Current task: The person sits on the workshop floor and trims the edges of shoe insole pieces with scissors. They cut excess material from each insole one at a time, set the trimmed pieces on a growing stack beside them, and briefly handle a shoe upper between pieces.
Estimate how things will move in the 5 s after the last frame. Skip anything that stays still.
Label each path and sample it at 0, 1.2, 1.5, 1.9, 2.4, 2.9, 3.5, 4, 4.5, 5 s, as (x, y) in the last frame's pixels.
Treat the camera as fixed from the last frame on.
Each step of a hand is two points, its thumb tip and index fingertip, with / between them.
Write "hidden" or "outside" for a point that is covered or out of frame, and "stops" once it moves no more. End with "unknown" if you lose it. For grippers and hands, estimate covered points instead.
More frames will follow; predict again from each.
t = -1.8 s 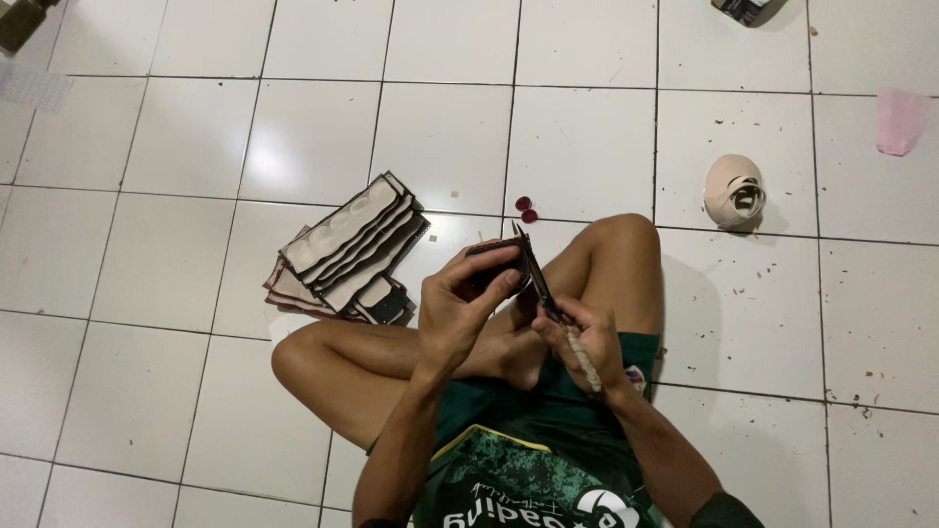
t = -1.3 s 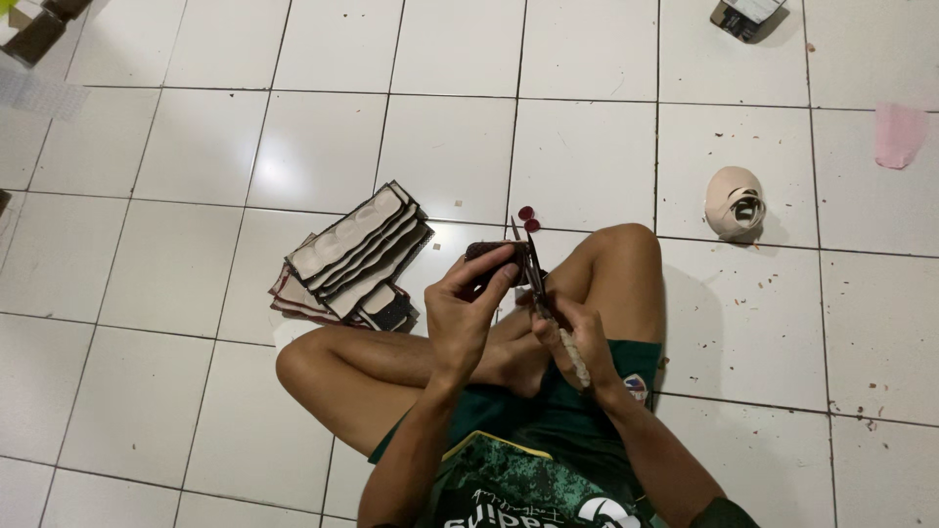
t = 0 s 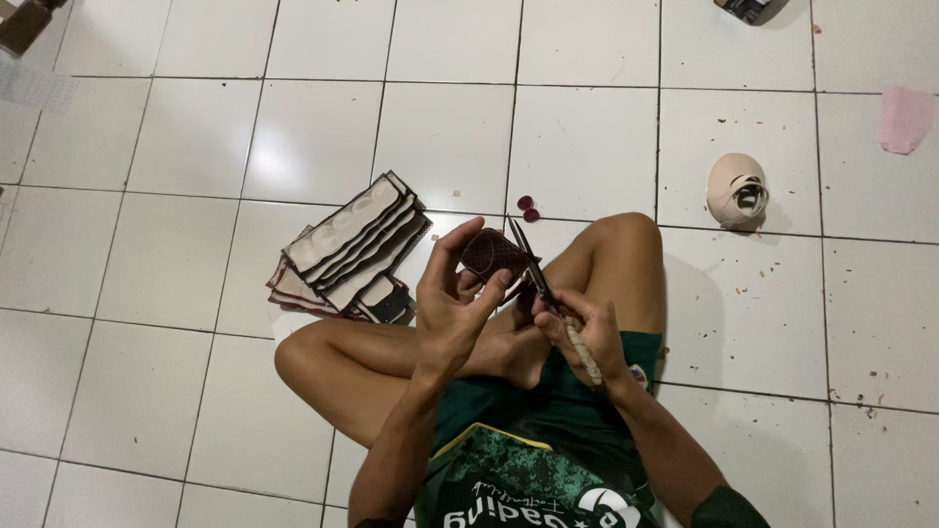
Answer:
large scissors with wrapped handles: (547, 296) (583, 277) (584, 271) (555, 298) (563, 306) (570, 308) (556, 319) (554, 290) (528, 332) (526, 330)
small rounded maroon and cream pad: (489, 255) (510, 277) (525, 285) (522, 287) (526, 291) (530, 293) (523, 296) (506, 271) (478, 250) (480, 252)
partly cut maroon-edged insole strip: (522, 295) (545, 261) stops
left hand: (507, 273)/(480, 218) (502, 285)/(499, 284) (492, 282)/(501, 266) (505, 289)/(513, 286) (522, 301)/(512, 281) (532, 309)/(508, 261) (522, 309)/(517, 283) (503, 288)/(498, 272) (479, 268)/(473, 257) (477, 273)/(474, 262)
right hand: (536, 318)/(537, 312) (560, 293)/(554, 291) (540, 290)/(556, 275) (530, 294)/(547, 274) (538, 298)/(551, 289) (545, 302)/(560, 293) (543, 301)/(556, 296) (540, 292)/(549, 275) (524, 343)/(522, 349) (524, 337)/(521, 352)

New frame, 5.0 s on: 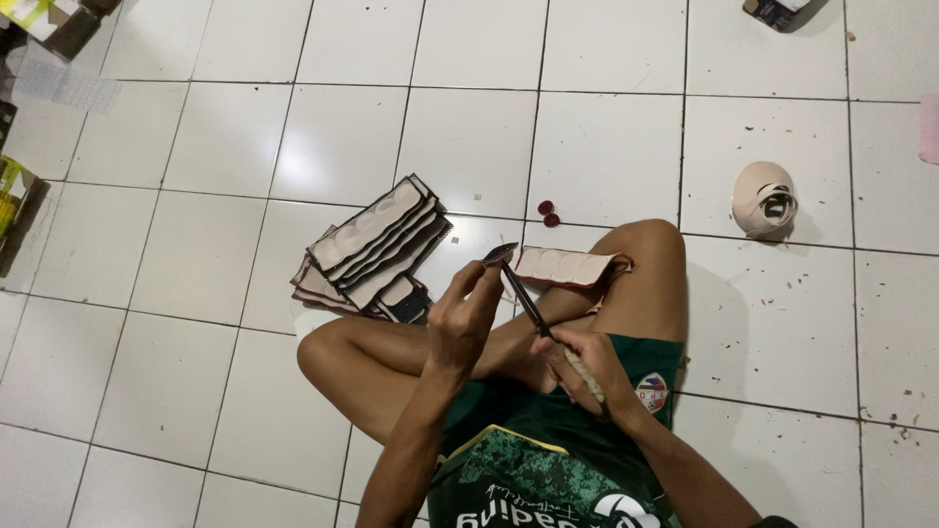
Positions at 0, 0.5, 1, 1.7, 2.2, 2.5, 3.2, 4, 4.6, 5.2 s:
large scissors with wrapped handles: (544, 331) (588, 346) (622, 368) stops
small rounded maroon and cream pad: (499, 255) (497, 253) (547, 300) (529, 284) (526, 287) (525, 286) (532, 301) (542, 301) (545, 307) (524, 287)
left hand: (495, 277)/(493, 265) (494, 265)/(480, 246) (531, 307)/(527, 287) (528, 295)/(522, 286) (521, 298)/(525, 296) (527, 297)/(525, 294) (513, 305)/(514, 294) (536, 309)/(530, 296) (541, 317)/(525, 296) (519, 303)/(513, 288)
right hand: (541, 342)/(537, 358) (567, 367)/(592, 357) (559, 289)/(547, 290) (542, 289)/(536, 272) (535, 296)/(544, 284) (533, 294)/(543, 287) (531, 311)/(527, 292) (548, 294)/(538, 282) (549, 297)/(538, 287) (539, 302)/(539, 291)

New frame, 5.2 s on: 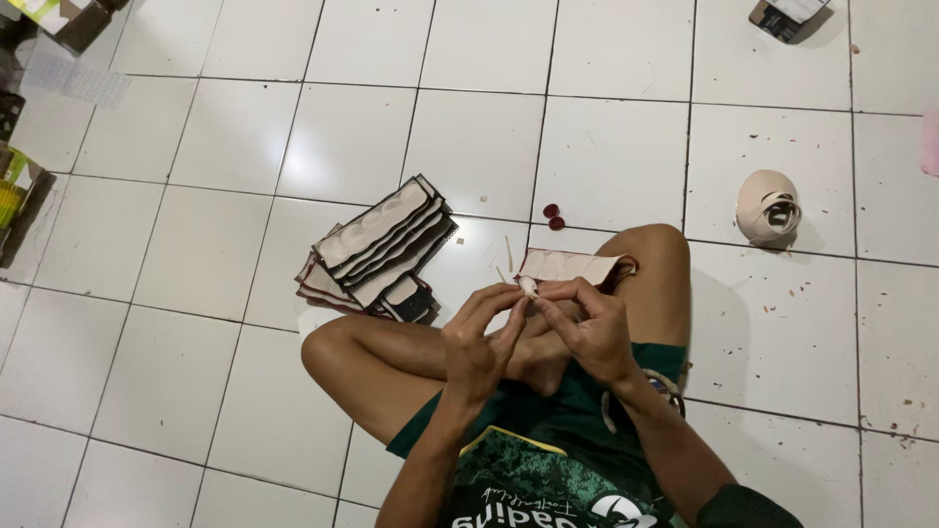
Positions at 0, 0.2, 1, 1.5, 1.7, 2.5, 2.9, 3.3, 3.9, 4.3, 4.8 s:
small rounded maroon and cream pad: (528, 289) (529, 291) (547, 313) (537, 313) (527, 334) (538, 315) (529, 332) (515, 336) (499, 311) (499, 309) (508, 304)
left hand: (523, 304)/(518, 290) (525, 305)/(518, 292) (536, 305)/(529, 297) (524, 315)/(524, 299) (519, 327)/(518, 321) (532, 312)/(535, 301) (522, 328)/(522, 320) (502, 329)/(516, 330) (482, 314)/(493, 300) (487, 314)/(488, 305) (490, 305)/(477, 294)
right hand: (542, 304)/(542, 294) (541, 307)/(542, 300) (556, 302)/(541, 304) (548, 310)/(534, 304) (532, 331)/(531, 323) (555, 310)/(546, 308) (534, 328)/(533, 322) (513, 320)/(515, 313) (500, 303)/(491, 300) (501, 298)/(496, 293) (509, 290)/(504, 286)

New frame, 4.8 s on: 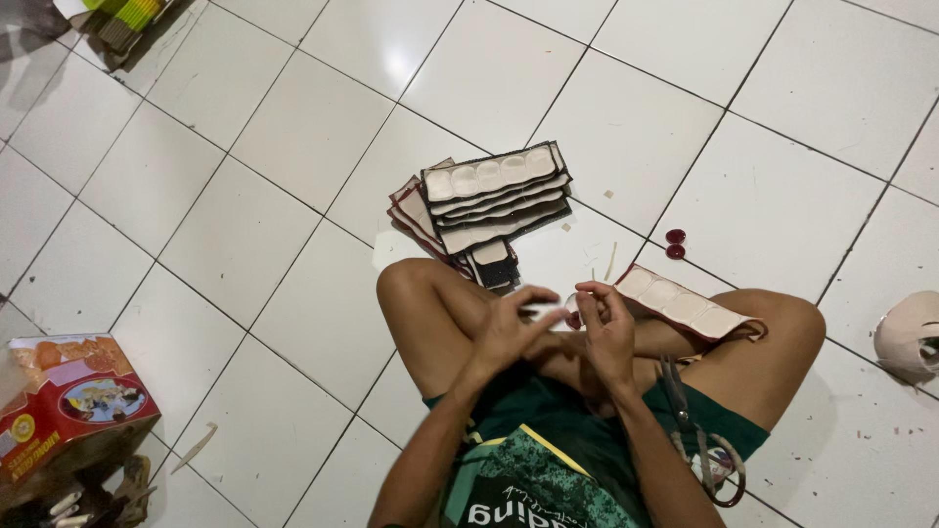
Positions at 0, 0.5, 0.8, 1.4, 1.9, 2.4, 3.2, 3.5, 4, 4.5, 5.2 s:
small rounded maroon and cream pad: (574, 311) (566, 309) (531, 288) (556, 319) (551, 295) (557, 294) (555, 271) (555, 295) (590, 320) (578, 313) (570, 326)
full maroon-edged insole strip: hidden (426, 220) (459, 236) (525, 272) (545, 295) (553, 293) (442, 233) stops
left hand: (560, 307)/(550, 289) (419, 203)/(408, 199) (450, 240)/(447, 229) (528, 317)/(532, 305) (507, 292)/(504, 276) (527, 308)/(518, 276) (449, 229)/(440, 209) (546, 305)/(548, 279) (581, 316)/(579, 305) (578, 322)/(577, 308) (564, 328)/(565, 329)
right hand: (582, 298)/(577, 291) (542, 302)/(546, 301) (517, 274)/(513, 263) (546, 290)/(539, 279) (566, 289)/(562, 268) (568, 307)/(579, 310) (559, 283)/(571, 265) (568, 298)/(571, 281) (584, 330)/(598, 302) (587, 328)/(595, 312) (578, 337)/(581, 327)

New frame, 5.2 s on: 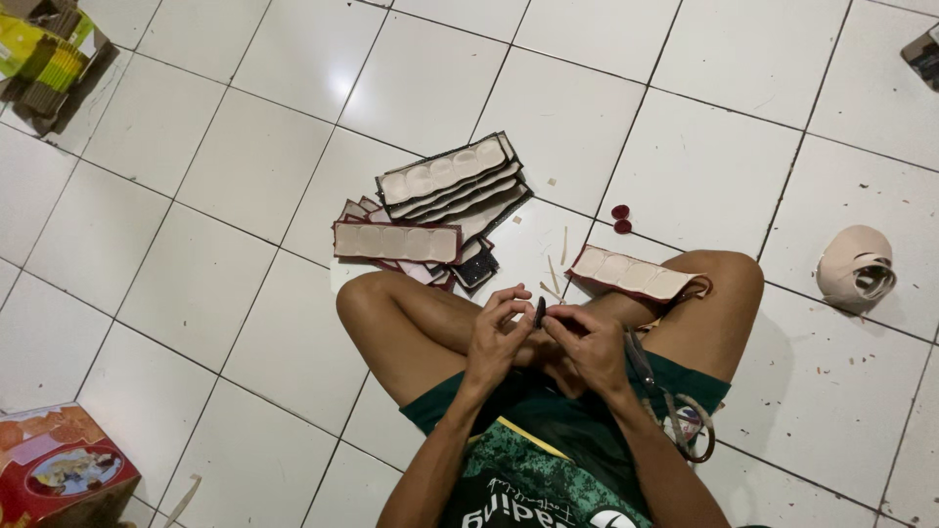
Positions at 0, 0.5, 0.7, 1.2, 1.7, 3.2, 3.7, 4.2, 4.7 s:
small rounded maroon and cream pad: (540, 312) (551, 308) (554, 316) (554, 323) (555, 295) (559, 285) (554, 264) hidden hidden
black-edged cream insole strip: (484, 216) (484, 216) (484, 216) (484, 216) (484, 216) (497, 208) (525, 224) (550, 269) (554, 269)
left hand: (534, 315)/(535, 316) (543, 317)/(537, 312) (549, 320)/(542, 308) (551, 326)/(545, 315) (546, 306)/(542, 289) (486, 207)/(480, 209) (520, 253)/(527, 235) (544, 285)/(537, 266) (543, 289)/(539, 278)
right hand: (549, 322)/(551, 311) (557, 313)/(565, 306) (562, 318)/(567, 294) (564, 332)/(562, 317) (559, 309)/(569, 300) (563, 275)/(556, 269) (534, 262)/(533, 242) (556, 280)/(546, 278) (559, 283)/(550, 281)

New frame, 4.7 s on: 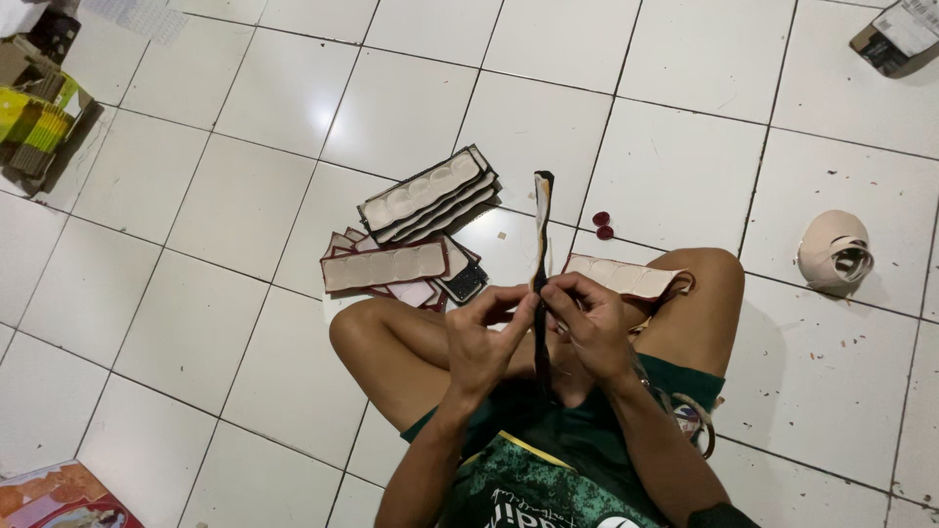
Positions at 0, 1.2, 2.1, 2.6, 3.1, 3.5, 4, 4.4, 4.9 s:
small rounded maroon and cream pad: hidden (545, 316) (633, 352) (601, 317) (586, 316) (587, 300) (591, 279) hidden hidden
partly cut maroon-edged insole strip: (624, 279) (624, 279) (607, 278) (569, 271) (535, 288) (531, 273) (520, 263) stops
full maroon-edged insole strip: (384, 265) (384, 265) (384, 265) (384, 265) (384, 265) (384, 265) (380, 267) (384, 241) (422, 266)
black-edged cream insole strip: (541, 279) (470, 236) stops
left hand: (532, 300)/(528, 288) (531, 322)/(527, 305) (621, 304)/(624, 282) (577, 305)/(581, 284) (503, 312)/(515, 309) (491, 292)/(494, 288) (400, 240)/(395, 225) (383, 240)/(377, 230) (451, 254)/(442, 254)
right hand: (549, 292)/(540, 291) (548, 318)/(540, 301) (635, 356)/(630, 346) (615, 309)/(606, 304) (581, 292)/(592, 289) (580, 276)/(589, 274) (594, 269)/(586, 263) outside/(783, 504) (600, 289)/(586, 283)

